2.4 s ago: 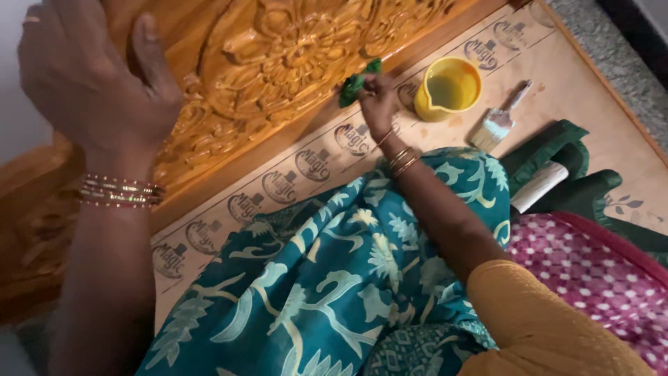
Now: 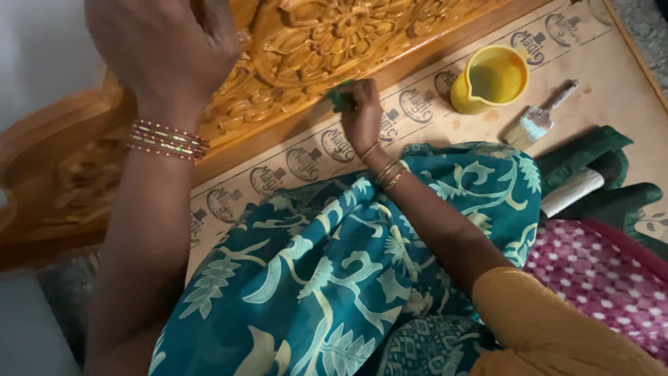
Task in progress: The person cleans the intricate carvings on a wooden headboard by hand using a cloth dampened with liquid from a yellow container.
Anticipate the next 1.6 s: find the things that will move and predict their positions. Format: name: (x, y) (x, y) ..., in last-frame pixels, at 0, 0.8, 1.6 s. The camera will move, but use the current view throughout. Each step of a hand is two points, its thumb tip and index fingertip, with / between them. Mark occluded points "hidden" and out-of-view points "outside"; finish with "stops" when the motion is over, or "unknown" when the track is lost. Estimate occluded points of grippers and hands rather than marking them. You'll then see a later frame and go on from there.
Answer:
small green cloth: (339, 97) (491, 71) hidden
left hand: outside (216, 3)/outside (213, 1)/outside
right hand: (341, 98)/(339, 88) (503, 66)/(490, 57) (472, 83)/(480, 84)

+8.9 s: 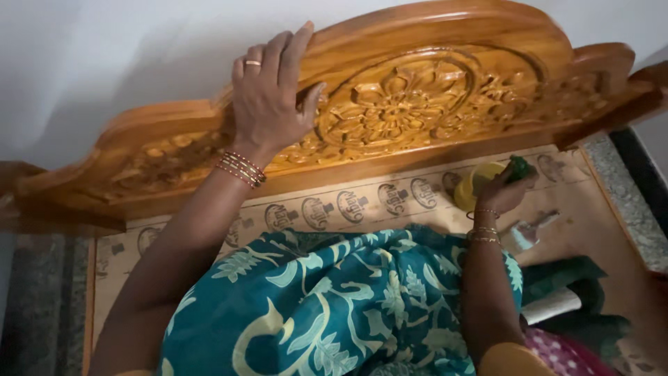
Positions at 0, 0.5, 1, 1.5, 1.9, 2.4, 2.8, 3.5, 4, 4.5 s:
small green cloth: (517, 168) (508, 184) (506, 184) (483, 168) (393, 164) (343, 165) (383, 159) (341, 162) (407, 154) (404, 157)
left hand: (321, 84)/(303, 25) (322, 89)/(306, 33) (307, 113)/(311, 34) (414, 85)/(430, 38) (341, 157)/(298, 143) (330, 194)/(318, 164) (329, 179)/(291, 171) (274, 155)/(277, 154) stops
right hand: (509, 168)/(537, 169) (509, 178)/(522, 179) (509, 180)/(521, 170) (476, 165)/(480, 162) (403, 158)/(402, 147) (348, 169)/(345, 166) (373, 159)/(381, 156) (347, 165)/(352, 164) (407, 152)/(410, 151) (403, 155)/(408, 159)

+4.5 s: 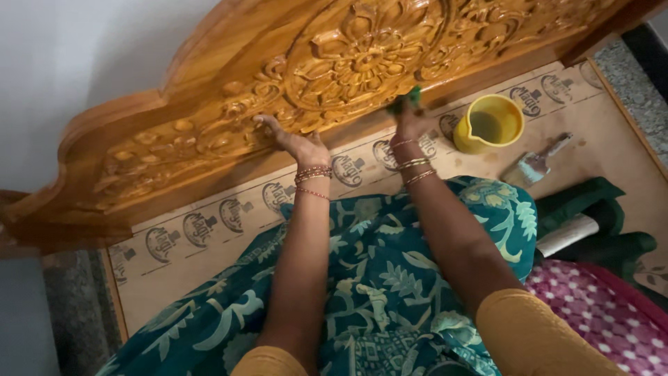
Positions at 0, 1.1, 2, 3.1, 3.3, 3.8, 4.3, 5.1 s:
small green cloth: (405, 100) (372, 114) (338, 125) (330, 115) (336, 112) (325, 117) (313, 111) (312, 114)
right hand: (404, 98)/(410, 101) (378, 111)/(380, 111) (346, 123)/(345, 119) (329, 110)/(333, 105) (332, 107)/(336, 102) (323, 116)/(326, 106) (309, 109)/(313, 98) (308, 113)/(311, 103)

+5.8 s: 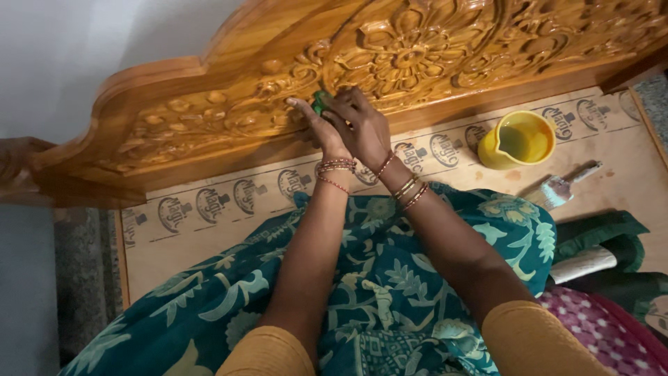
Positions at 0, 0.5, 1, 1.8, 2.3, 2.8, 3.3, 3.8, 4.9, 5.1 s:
small green cloth: (322, 102) (321, 107) (446, 87) (445, 68) (421, 68) (414, 73) (475, 63) (433, 49) (437, 46) (449, 46)
left hand: (292, 101)/(314, 105) (289, 103)/(321, 94) (295, 102)/(298, 108) (295, 106)/(295, 117) (283, 113)/(293, 112) (284, 108)/(291, 116) (325, 64)/(334, 67) (319, 42)/(330, 40) (318, 39)/(340, 45) (321, 42)/(338, 47)
right hand: (330, 117)/(326, 99) (331, 116)/(326, 101) (443, 92)/(458, 82) (454, 84)/(462, 67) (413, 80)/(415, 67) (412, 87)/(414, 76) (461, 77)/(470, 60) (431, 76)/(431, 40) (426, 67)/(426, 51) (441, 66)/(443, 56)

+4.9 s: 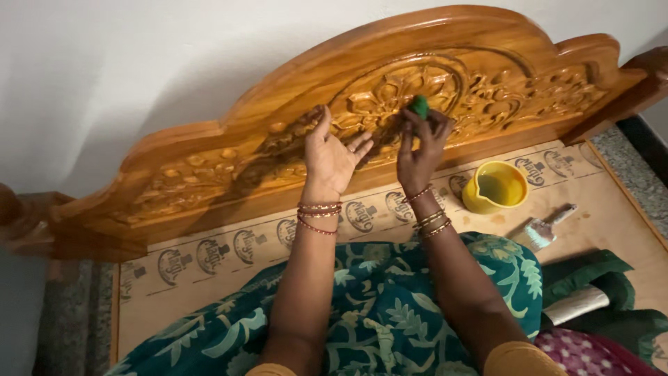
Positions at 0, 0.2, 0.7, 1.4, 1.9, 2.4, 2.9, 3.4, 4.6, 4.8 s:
small green cloth: (417, 108) (427, 107) (380, 122) (423, 109) (391, 115) (440, 98) (479, 112) (394, 104) (424, 87) (421, 89)
left hand: (324, 109)/(338, 110) (326, 111)/(336, 111) (327, 112)/(340, 116) (333, 115)/(345, 108) (332, 116)/(345, 115) (311, 115)/(320, 120) (328, 114)/(301, 90) (344, 126)/(279, 91) (321, 130)/(270, 88) (319, 132)/(270, 91)
right hand: (411, 123)/(410, 112) (423, 122)/(424, 114) (391, 138)/(388, 133) (427, 123)/(431, 118) (393, 135)/(385, 118) (427, 116)/(436, 99) (463, 121)/(479, 107) (401, 121)/(398, 108) (426, 96)/(425, 79) (428, 95)/(424, 85)

